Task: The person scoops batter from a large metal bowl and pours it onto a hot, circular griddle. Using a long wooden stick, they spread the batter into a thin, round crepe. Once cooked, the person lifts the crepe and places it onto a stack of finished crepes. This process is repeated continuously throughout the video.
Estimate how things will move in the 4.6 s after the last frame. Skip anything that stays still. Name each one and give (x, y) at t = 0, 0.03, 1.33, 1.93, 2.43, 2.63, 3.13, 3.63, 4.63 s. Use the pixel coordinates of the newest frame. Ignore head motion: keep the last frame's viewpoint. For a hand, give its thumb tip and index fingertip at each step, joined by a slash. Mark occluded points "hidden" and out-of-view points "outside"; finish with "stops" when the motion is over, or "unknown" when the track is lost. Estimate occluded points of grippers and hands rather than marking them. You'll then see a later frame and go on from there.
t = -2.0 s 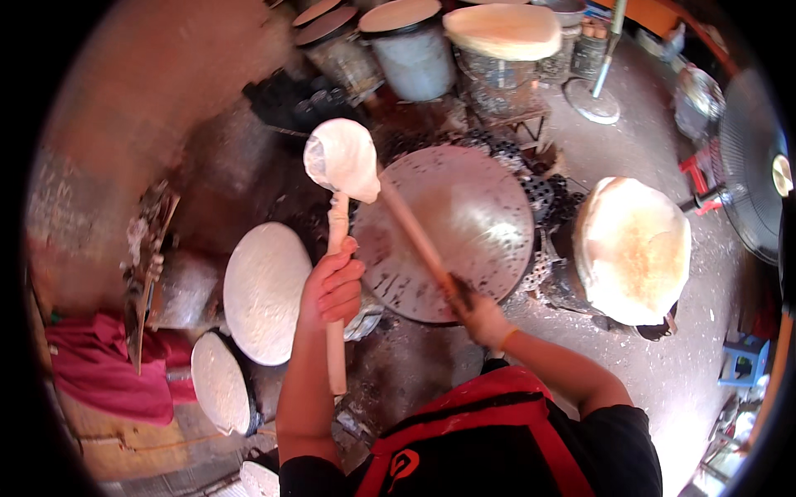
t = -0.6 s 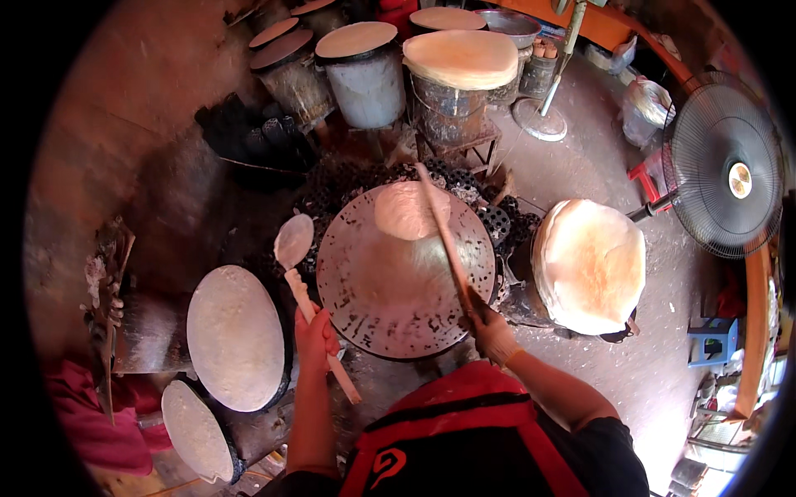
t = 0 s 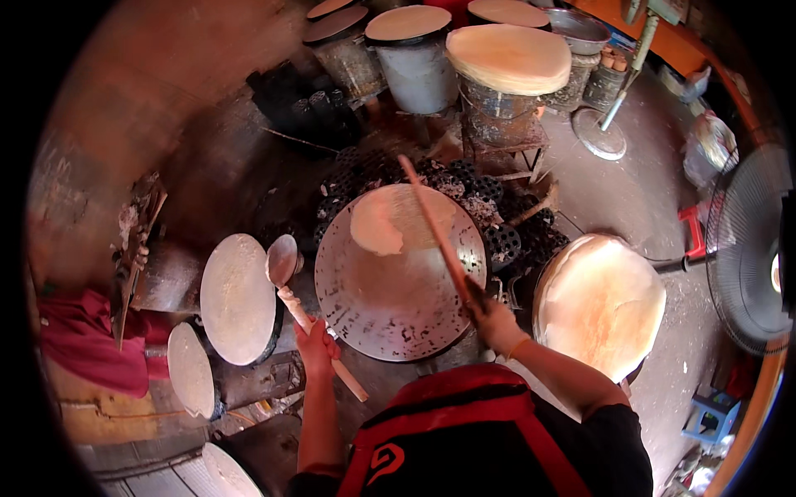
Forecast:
metal ladle with pale wooden handle: (298, 311) (300, 315) (293, 376) (293, 385) (300, 400) (302, 393) (300, 390) (278, 426) (308, 429)
long flat wooden spreading stick: (439, 236) (437, 234) (392, 294) (393, 287) (405, 302) (452, 318) (378, 321) (377, 352) (476, 314)
left hand: (321, 320)/(313, 320) (322, 323)/(315, 323) (313, 369)/(306, 375) (310, 375)/(304, 382) (318, 388)/(312, 396) (319, 381)/(313, 389) (318, 386)/(312, 390) (293, 422)/(289, 424) (327, 424)/(321, 426)
right hand: (461, 306)/(462, 291) (464, 302)/(465, 288) (468, 303)/(455, 292) (473, 281)/(457, 277) (480, 280)/(467, 280) (544, 297)/(531, 297) (445, 386)/(442, 368) (439, 412)/(433, 388) (521, 373)/(521, 347)

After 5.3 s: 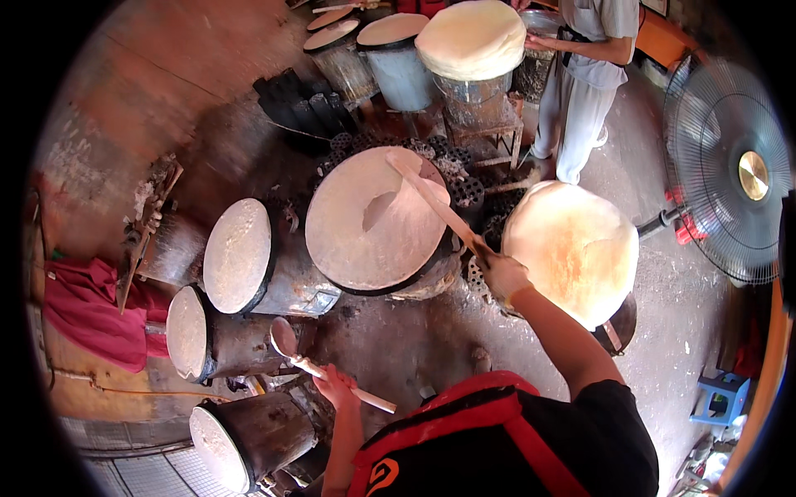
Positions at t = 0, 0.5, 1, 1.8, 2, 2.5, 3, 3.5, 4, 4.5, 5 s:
metal ladle with pale wooden handle: (313, 369) (325, 359) (350, 330) (340, 279) (359, 280) (304, 321) (283, 382) (302, 483) outside outside outside
long flat wooden spreading stick: (439, 207) (431, 189) (395, 234) (431, 245) (401, 264) (419, 209) (396, 236) (338, 351) outside outside outside
left hand: (332, 364)/(325, 368) (347, 361)/(339, 363) (370, 338)/(362, 335) (350, 279)/(350, 288) (368, 278)/(367, 289) (321, 335)/(321, 348) (306, 392)/(301, 388) (315, 483)/(313, 483) outside outside outside
right hand: (481, 261)/(479, 239) (447, 247)/(447, 230) (440, 279)/(437, 260) (469, 277)/(467, 270) (437, 302)/(436, 296) (451, 274)/(449, 254) (447, 280)/(455, 275) (396, 373)/(386, 356) outside outside outside

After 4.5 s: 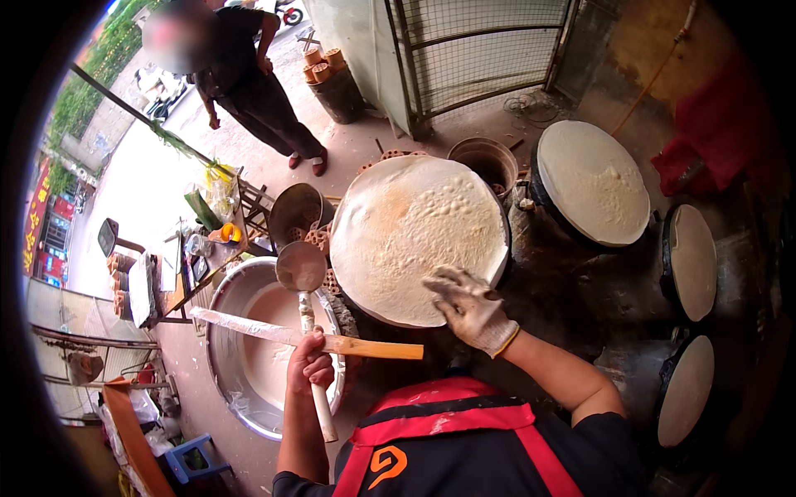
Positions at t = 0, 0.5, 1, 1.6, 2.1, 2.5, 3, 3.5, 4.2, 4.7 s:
metal ladle with pale wooden handle: (307, 317) (288, 326) (249, 346) (222, 358) (284, 349) (272, 354) (254, 361) (267, 361) (281, 352) (286, 353)
long flat wooden spreading stick: (308, 337) (399, 262) (401, 274) (395, 293) (281, 364) (279, 373) (260, 378) (274, 381) (287, 370) (282, 364)
thin round crepe with a browned patch: (419, 240) (419, 240) (419, 240) (419, 240) (419, 240) (426, 230) (427, 235) (420, 240) (427, 255) (444, 496)
round metal griddle: (420, 242) (420, 242) (420, 242) (420, 242) (420, 242) (427, 233) (427, 241) (400, 249) stops
left hand: (316, 335)/(315, 332) (293, 336)/(291, 344) (258, 358)/(257, 362) (239, 377)/(237, 375) (285, 364)/(283, 366) (274, 370)/(271, 369) (258, 375)/(256, 373) (273, 377)/(270, 375) (283, 365)/(283, 362) (280, 359)/(283, 363)
right hand: (440, 307)/(428, 284) (441, 345)/(444, 318) (432, 352)/(436, 324) (432, 377)/(425, 343) (386, 361)/(388, 347) (519, 273)/(528, 267) (389, 355)/(392, 333) (496, 290)/(492, 268) (462, 334)/(456, 331) outside

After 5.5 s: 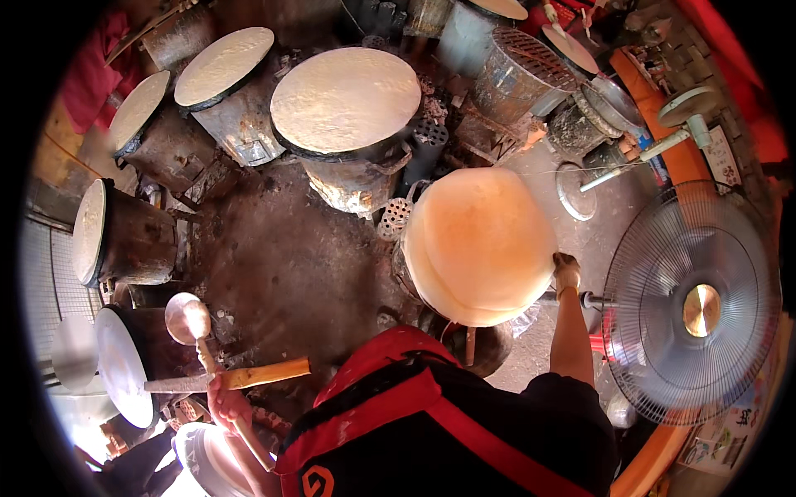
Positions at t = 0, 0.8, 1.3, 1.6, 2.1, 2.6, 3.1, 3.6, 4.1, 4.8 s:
metal ladle with pale wooden handle: (211, 369) (216, 418) (273, 470) (269, 438) (211, 471) outside (260, 494) (131, 373) (122, 352) (114, 383)
long flat wooden spreading stick: (229, 379) (241, 423) (244, 461) (257, 428) (217, 441) (187, 468) (174, 436) (129, 307) (123, 304) (118, 316)
thin round crepe with a browned patch: (479, 245) (448, 257) hidden hidden hidden hidden hidden hidden hidden hidden
left hand: (215, 375)/(219, 368) (231, 426)/(231, 430) (273, 460)/(279, 463) (270, 434)/(275, 439) (211, 466)/(218, 472) outside (258, 484)/(262, 486) (138, 371)/(140, 376) (129, 352)/(125, 356) (118, 374)/(120, 379)
right hand: (563, 255)/(563, 255) (387, 237)/(385, 224) (263, 442)/(257, 437) (279, 414)/(274, 412) (237, 411)/(230, 412) (213, 413)/(199, 421) (213, 410)/(203, 407) (171, 305)/(166, 301) (147, 292)/(144, 289) (142, 314)/(141, 309)

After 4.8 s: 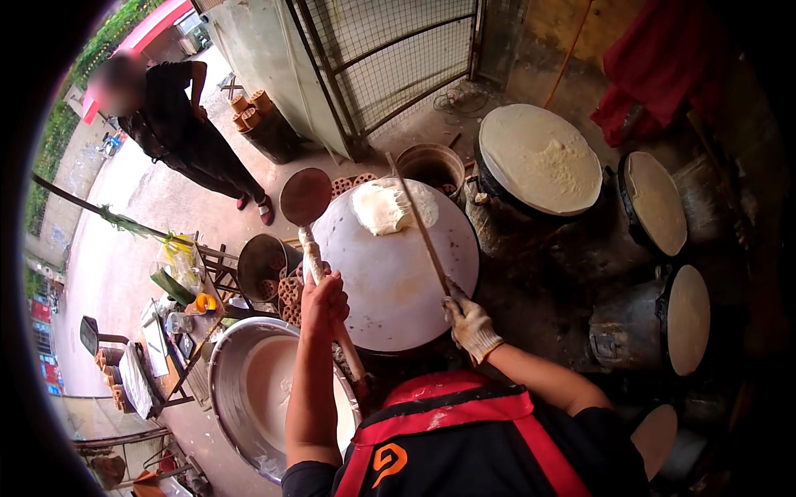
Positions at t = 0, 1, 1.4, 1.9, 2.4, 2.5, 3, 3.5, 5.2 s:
metal ladle with pale wooden handle: (315, 258) (280, 324) (298, 368) (300, 395) (307, 405) (309, 410) (320, 429) (304, 401) (339, 422)
long flat wooden spreading stick: (422, 230) (379, 272) (387, 281) (391, 257) (371, 253) (399, 271) (415, 275) (420, 295) (473, 274)
left hand: (336, 275)/(327, 275) (302, 326)/(293, 328) (310, 358)/(304, 364) (312, 382)/(310, 390) (317, 390)/(315, 399) (320, 395)/(318, 404) (324, 412)/(326, 418) (310, 389)/(315, 395) (350, 410)/(355, 421)
right hand: (440, 302)/(443, 284) (447, 297)/(437, 284) (463, 278)/(445, 271) (465, 245)/(448, 248) (440, 231)/(424, 236) (461, 231)/(445, 238) (469, 230)/(450, 239) (521, 315)/(494, 300) (533, 298)/(520, 277)

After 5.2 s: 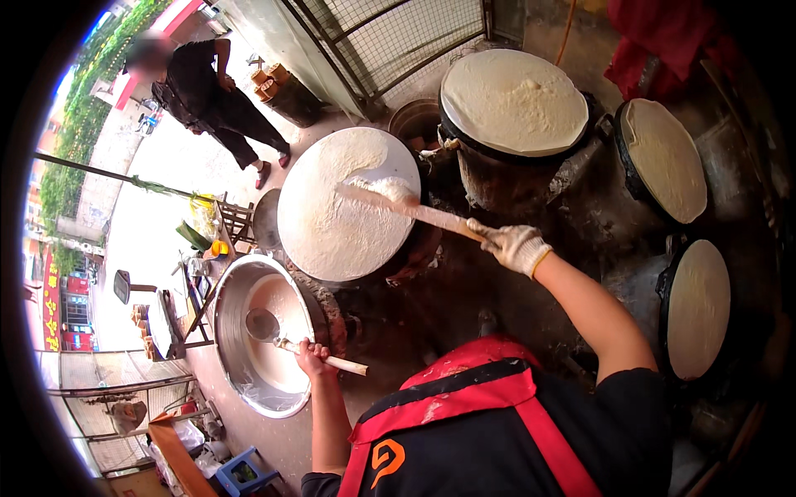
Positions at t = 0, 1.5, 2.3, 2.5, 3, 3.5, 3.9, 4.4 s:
metal ladle with pale wooden handle: (291, 345) (311, 262) (309, 272) (317, 261) (283, 309) (288, 304) (370, 243) (387, 181)
long flat wooden spreading stick: (414, 211) (377, 171) (338, 203) (372, 201) (355, 260) (372, 227) (364, 267) (395, 203)
left hand: (304, 336)/(306, 346) (322, 261)/(322, 268) (314, 275)/(313, 290) (316, 274)/(318, 283) (291, 322)/(288, 330) (295, 318)/(292, 331) (370, 261)/(371, 263) (383, 198)/(389, 187)
right hand: (482, 242)/(470, 219) (423, 206)/(417, 196) (409, 253)/(402, 241) (425, 241)/(417, 225) (422, 286)/(410, 263) (414, 303)/(421, 270) (464, 245)/(460, 225) (588, 153)/(588, 147)

